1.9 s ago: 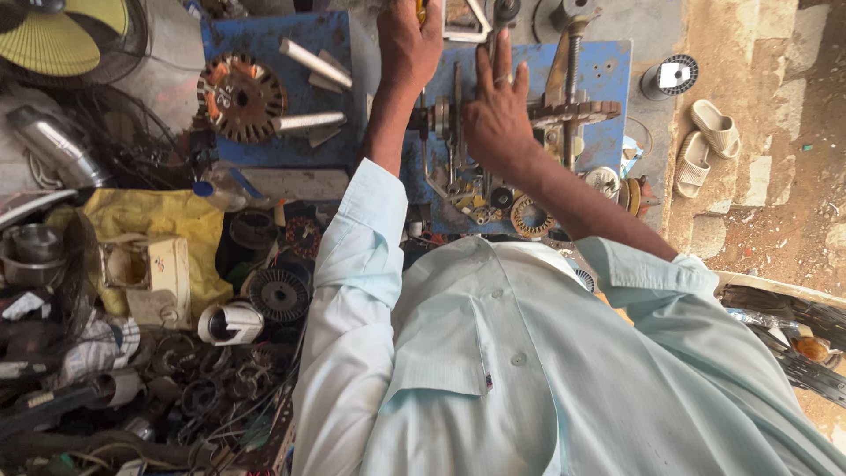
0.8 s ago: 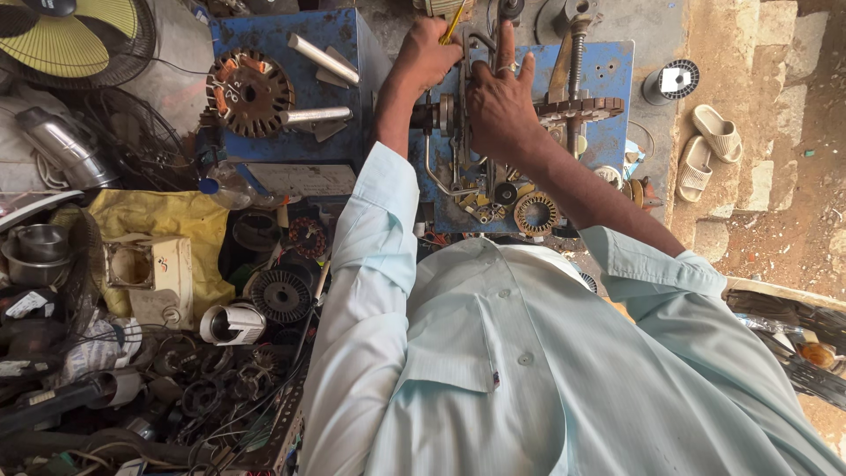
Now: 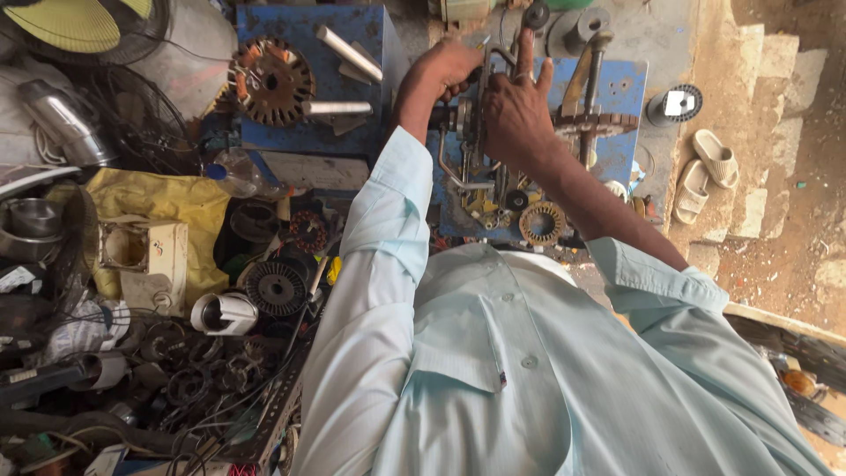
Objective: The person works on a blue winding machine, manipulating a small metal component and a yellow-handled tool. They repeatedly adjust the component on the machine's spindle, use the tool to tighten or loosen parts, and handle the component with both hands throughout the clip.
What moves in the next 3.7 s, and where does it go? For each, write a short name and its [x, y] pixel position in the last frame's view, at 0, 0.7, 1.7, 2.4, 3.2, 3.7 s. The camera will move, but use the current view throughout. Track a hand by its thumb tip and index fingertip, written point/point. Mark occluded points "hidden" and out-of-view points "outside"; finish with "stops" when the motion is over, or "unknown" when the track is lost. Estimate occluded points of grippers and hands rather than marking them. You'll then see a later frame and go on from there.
bent metal winding arm on spindle hub: [452, 120] [452, 121] [442, 120] [461, 119] [505, 118] [503, 130]
left hand: [481, 55]/[471, 77] [476, 58]/[466, 79] [450, 55]/[452, 69] [480, 172]/[476, 159] [500, 110]/[512, 83] [497, 115]/[514, 98]
right hand: [495, 129]/[492, 107] [492, 125]/[491, 95] [487, 117]/[481, 90] [633, 155]/[649, 140] [618, 195]/[631, 181] [617, 217]/[577, 215]

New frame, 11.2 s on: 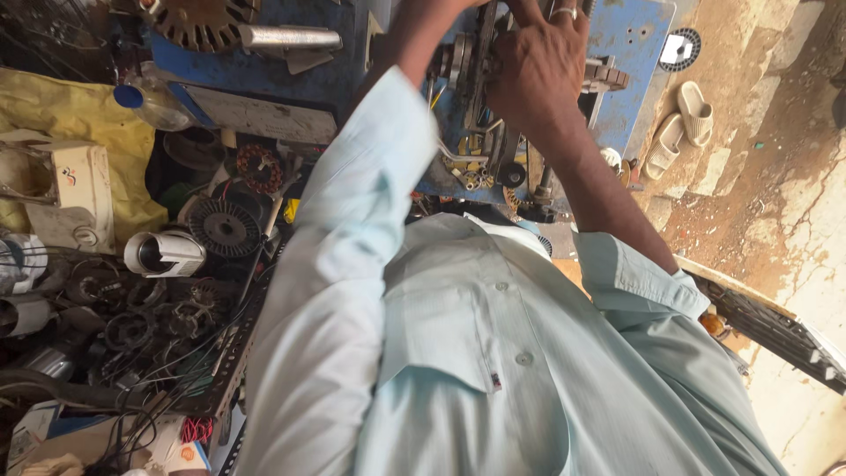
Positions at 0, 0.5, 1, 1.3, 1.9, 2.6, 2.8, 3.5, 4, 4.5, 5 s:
yellow-handled screwdriver: [435, 98] [435, 98] [435, 98] [435, 98] [435, 98] [435, 98] [435, 98] [435, 98] [435, 98] [435, 98] [387, 217]
bent metal winding arm on spindle hub: hidden hidden [452, 82] [459, 53] [455, 64] [452, 47] [458, 56] [460, 52] [454, 61] stops
right hand: [506, 74]/[503, 64] [504, 70]/[499, 61] [506, 73]/[503, 60] [503, 68]/[501, 58] [510, 69]/[505, 59] [503, 64]/[503, 52] [497, 68]/[503, 53] [505, 71]/[505, 54] [504, 70]/[507, 63] [558, 104]/[574, 69] [610, 171]/[634, 151]

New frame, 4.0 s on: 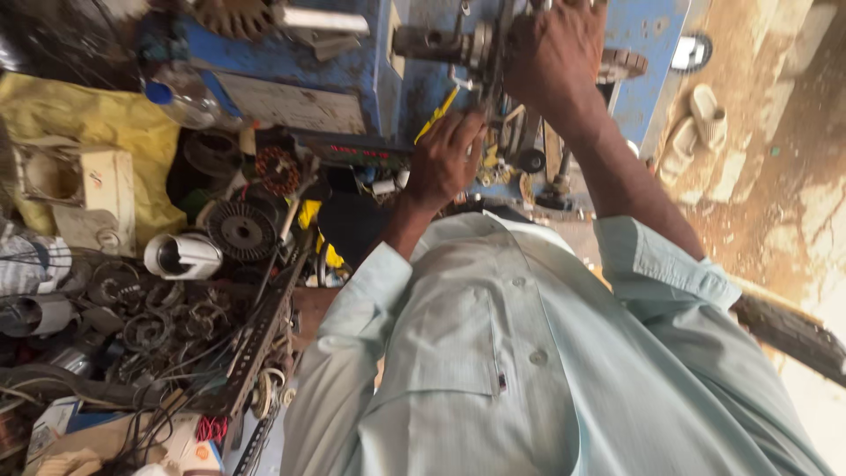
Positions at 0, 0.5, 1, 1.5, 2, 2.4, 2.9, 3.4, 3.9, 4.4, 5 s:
yellow-handled screwdriver: [438, 115] [438, 115] [396, 179] hidden hidden hidden hidden hidden hidden hidden hidden
small metal wire-guide nozzle: hidden hidden hidden hidden hidden hidden hidden [554, 158] [561, 153] [574, 150] [573, 155]
left hand: [479, 130]/[479, 114] [458, 137]/[459, 122] [387, 214]/[375, 202] [357, 316]/[355, 308] [360, 264]/[362, 255] [408, 199]/[415, 184] [486, 148]/[482, 147] [547, 160]/[548, 151] [541, 161]/[544, 154] [559, 164]/[566, 141] [559, 173]/[568, 146]
right hand: [518, 56]/[521, 50] [572, 83]/[587, 47] [623, 156]/[646, 136] [668, 87]/[666, 58] [675, 121]/[669, 106] [669, 121]/[681, 103] [635, 154]/[661, 131] [572, 194]/[588, 137] [593, 172]/[599, 142] [584, 156]/[584, 145] [574, 165]/[578, 159]

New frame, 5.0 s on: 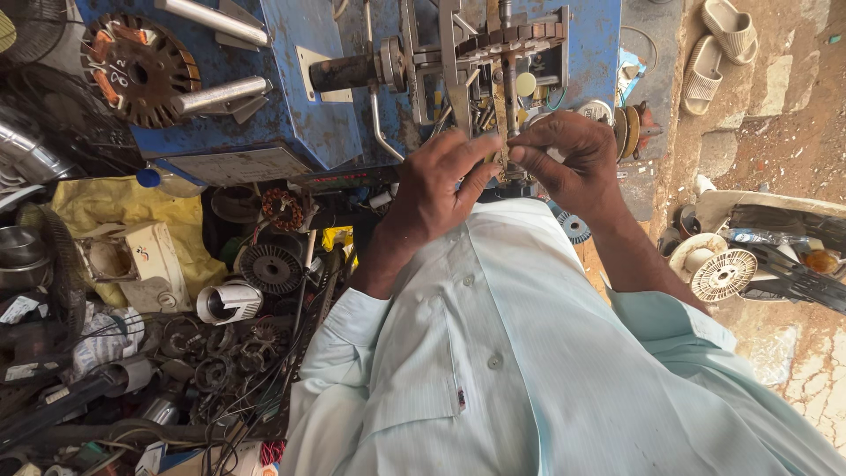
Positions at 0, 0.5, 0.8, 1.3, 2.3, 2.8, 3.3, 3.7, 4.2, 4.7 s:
small metal wire-guide nozzle: [506, 147] hidden hidden hidden hidden hidden hidden [483, 144] [529, 134] [511, 148]
left hand: [496, 168]/[494, 140] [442, 138]/[441, 134] [455, 142]/[455, 136] [459, 137]/[456, 130] [437, 55]/[432, 47] [416, 100]/[418, 98] [387, 152]/[389, 160] [469, 147]/[468, 137] [467, 134]/[469, 132] [509, 152]/[501, 137]
right hand: [512, 155]/[516, 148] [498, 141]/[497, 111] [486, 132]/[489, 113] [491, 127]/[495, 118] [483, 69]/[486, 60] [489, 76]/[494, 71] [513, 124]/[517, 110] [474, 164]/[473, 138] [543, 138]/[537, 119] [525, 140]/[520, 130]

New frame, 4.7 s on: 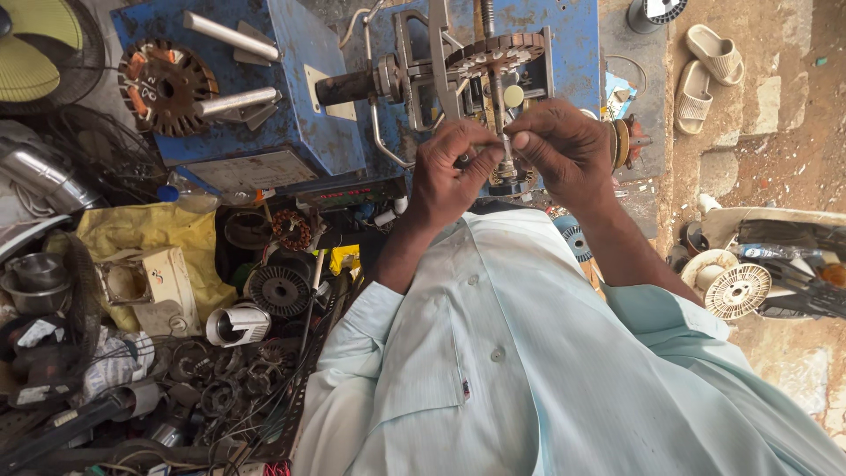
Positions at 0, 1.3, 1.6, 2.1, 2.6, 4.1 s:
left hand: [504, 149]/[496, 136] [520, 159]/[517, 153] [505, 156]/[499, 152] [500, 154]/[493, 149] [496, 155]/[491, 148] [484, 157]/[479, 151]
right hand: [518, 140]/[514, 131] [585, 147]/[578, 116] [553, 176]/[535, 128] [525, 187]/[529, 126] [535, 179]/[536, 98] [530, 160]/[525, 95]

